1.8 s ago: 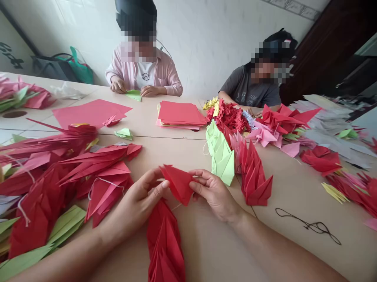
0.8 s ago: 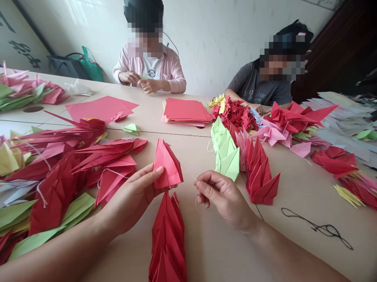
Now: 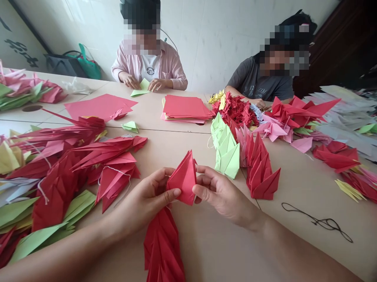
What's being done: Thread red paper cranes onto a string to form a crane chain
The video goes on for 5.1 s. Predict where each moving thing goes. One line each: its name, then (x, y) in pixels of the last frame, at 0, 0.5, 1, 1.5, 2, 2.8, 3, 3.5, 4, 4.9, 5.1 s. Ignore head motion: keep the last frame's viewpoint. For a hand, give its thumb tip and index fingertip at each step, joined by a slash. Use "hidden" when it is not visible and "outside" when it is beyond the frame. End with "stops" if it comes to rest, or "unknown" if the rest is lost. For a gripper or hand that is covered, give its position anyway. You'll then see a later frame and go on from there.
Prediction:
red paper crane with white string: (184, 180) (184, 173) (182, 188) (184, 187) (184, 188) (179, 194) (181, 193) (180, 199) (181, 199) (183, 201) (185, 197)
left hand: (183, 189)/(187, 177) (179, 190)/(179, 188) (174, 188)/(172, 203) (179, 188)/(175, 177) (180, 202)/(177, 174) (182, 192)/(184, 184) (178, 190)/(184, 191) (181, 199)/(175, 209) (187, 198)/(177, 197) (189, 208)/(178, 207) (191, 201)/(186, 198)
right hand: (193, 181)/(187, 170) (192, 186)/(186, 187) (201, 176)/(196, 174) (195, 185)/(186, 182) (193, 193)/(185, 179) (189, 200)/(186, 180) (191, 195)/(187, 181) (190, 204)/(186, 192) (195, 203)/(185, 200) (193, 210)/(190, 214) (193, 203)/(197, 210)

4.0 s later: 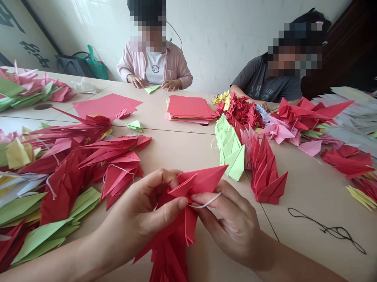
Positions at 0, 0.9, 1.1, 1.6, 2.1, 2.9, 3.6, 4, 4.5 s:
left hand: (191, 199)/(181, 197) (193, 209)/(182, 207) (195, 202)/(189, 198) (194, 208)/(187, 200) (192, 194)/(190, 197) (195, 211)/(181, 210) (190, 208)/(186, 200) (195, 207)/(190, 195) (179, 193)/(194, 193)
right hand: (199, 204)/(188, 200) (196, 211)/(194, 215) (197, 204)/(200, 211) (197, 207)/(199, 216) (199, 204)/(196, 207) (201, 207)/(198, 213) (200, 208)/(193, 213) (197, 211)/(187, 206) (198, 211)/(190, 210)

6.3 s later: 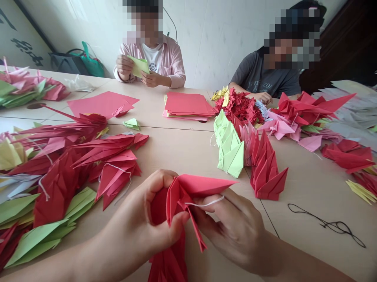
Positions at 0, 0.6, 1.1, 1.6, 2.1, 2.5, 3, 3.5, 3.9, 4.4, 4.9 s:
red paper crane with white string: (183, 199) (176, 190) (178, 191) (181, 192) (176, 188) (179, 192) (181, 193) (180, 198) (185, 188) (182, 191) (182, 193)
left hand: (187, 212)/(179, 205) (175, 179)/(170, 192) (182, 188)/(178, 196) (186, 187)/(176, 196) (181, 189)/(181, 180) (185, 201)/(183, 191) (180, 208)/(182, 200) (184, 196)/(175, 207) (187, 195)/(184, 188) (183, 192)/(179, 195) (190, 205)/(180, 199)
right hand: (198, 206)/(192, 209) (192, 206)/(191, 203) (195, 202)/(186, 203) (193, 207)/(185, 213) (197, 206)/(182, 202) (202, 199)/(195, 201) (197, 196)/(193, 203) (194, 208)/(190, 216) (198, 196)/(197, 200) (200, 195)/(200, 202) (200, 199)/(197, 206)

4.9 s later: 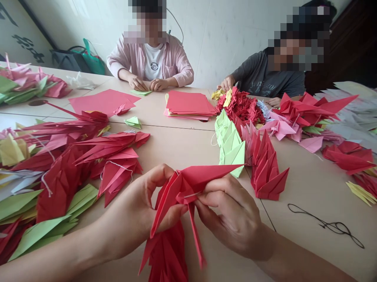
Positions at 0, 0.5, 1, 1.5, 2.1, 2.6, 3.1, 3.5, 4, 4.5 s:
red paper crane with white string: (184, 191) (182, 190) (182, 191) (188, 182) (181, 182) (184, 206) (183, 212) (187, 207) (189, 222) (191, 206)
left hand: (192, 203)/(182, 197) (187, 197)/(184, 194) (189, 195)/(182, 195) (176, 170)/(181, 175) (187, 192)/(179, 168) (173, 224)/(193, 199) unknown
right hand: (202, 197)/(198, 204) (200, 193)/(199, 201) (200, 193)/(198, 201) (203, 186)/(208, 196) (200, 193)/(193, 194) (206, 205)/(192, 207) (210, 196)/(205, 211) (212, 196)/(207, 199) (203, 207)/(199, 204) (201, 201)/(192, 191)

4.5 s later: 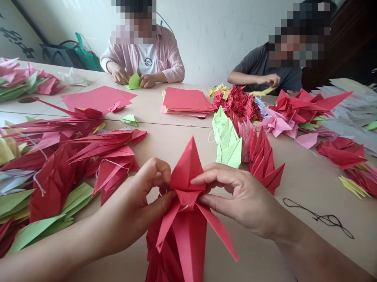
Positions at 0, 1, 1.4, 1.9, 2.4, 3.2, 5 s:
red paper crane with white string: (187, 202) (182, 203) (181, 202) (178, 204) (173, 191) (181, 197) (185, 175)
left hand: (173, 190)/(172, 189) (189, 201)/(170, 210) (188, 196)/(174, 208) (189, 206)/(171, 208) (176, 175)/(169, 182) (180, 184)/(185, 194) unknown
right hand: (197, 198)/(189, 188) (203, 195)/(198, 204) (200, 194)/(197, 204) (197, 195)/(191, 201) (201, 192)/(199, 191) (196, 189)/(191, 196) (203, 177)/(199, 181)

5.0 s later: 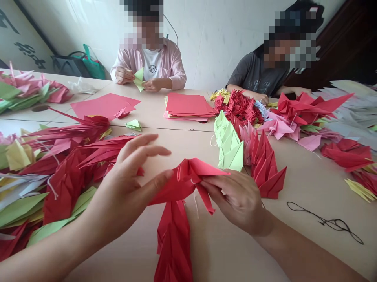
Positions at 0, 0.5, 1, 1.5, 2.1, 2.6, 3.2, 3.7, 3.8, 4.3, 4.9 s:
red paper crane with white string: (188, 179) (184, 189) (184, 201) (185, 201) (183, 204) (186, 191) (184, 215) (184, 209) (184, 207) (183, 198) (184, 211)
right hand: (207, 180)/(203, 184) (202, 194)/(195, 194) (204, 195)/(198, 199) (205, 197)/(202, 203) (204, 202)/(202, 213) (209, 192)/(201, 194) (203, 205)/(195, 209) (203, 200)/(196, 206) (201, 199)/(194, 202) (210, 198)/(203, 187) (205, 201)/(194, 205)

